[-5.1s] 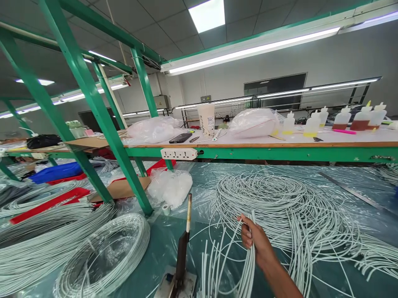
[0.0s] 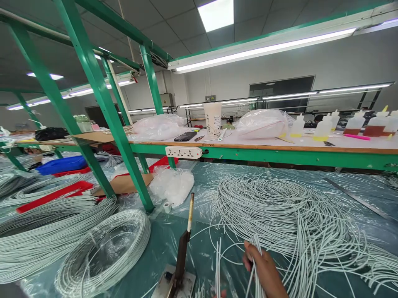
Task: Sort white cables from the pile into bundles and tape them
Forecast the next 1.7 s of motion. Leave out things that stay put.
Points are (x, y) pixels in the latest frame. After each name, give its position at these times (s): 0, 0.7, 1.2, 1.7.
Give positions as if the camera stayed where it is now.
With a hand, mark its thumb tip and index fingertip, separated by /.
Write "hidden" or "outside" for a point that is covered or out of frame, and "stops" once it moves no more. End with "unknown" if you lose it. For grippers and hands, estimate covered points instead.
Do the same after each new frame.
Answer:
bundle of white cables: (256, 267) (251, 267) (252, 267) (247, 263)
right hand: (240, 239)/(250, 265) (233, 242)/(243, 265) (234, 240)/(244, 265) (229, 220)/(236, 241)

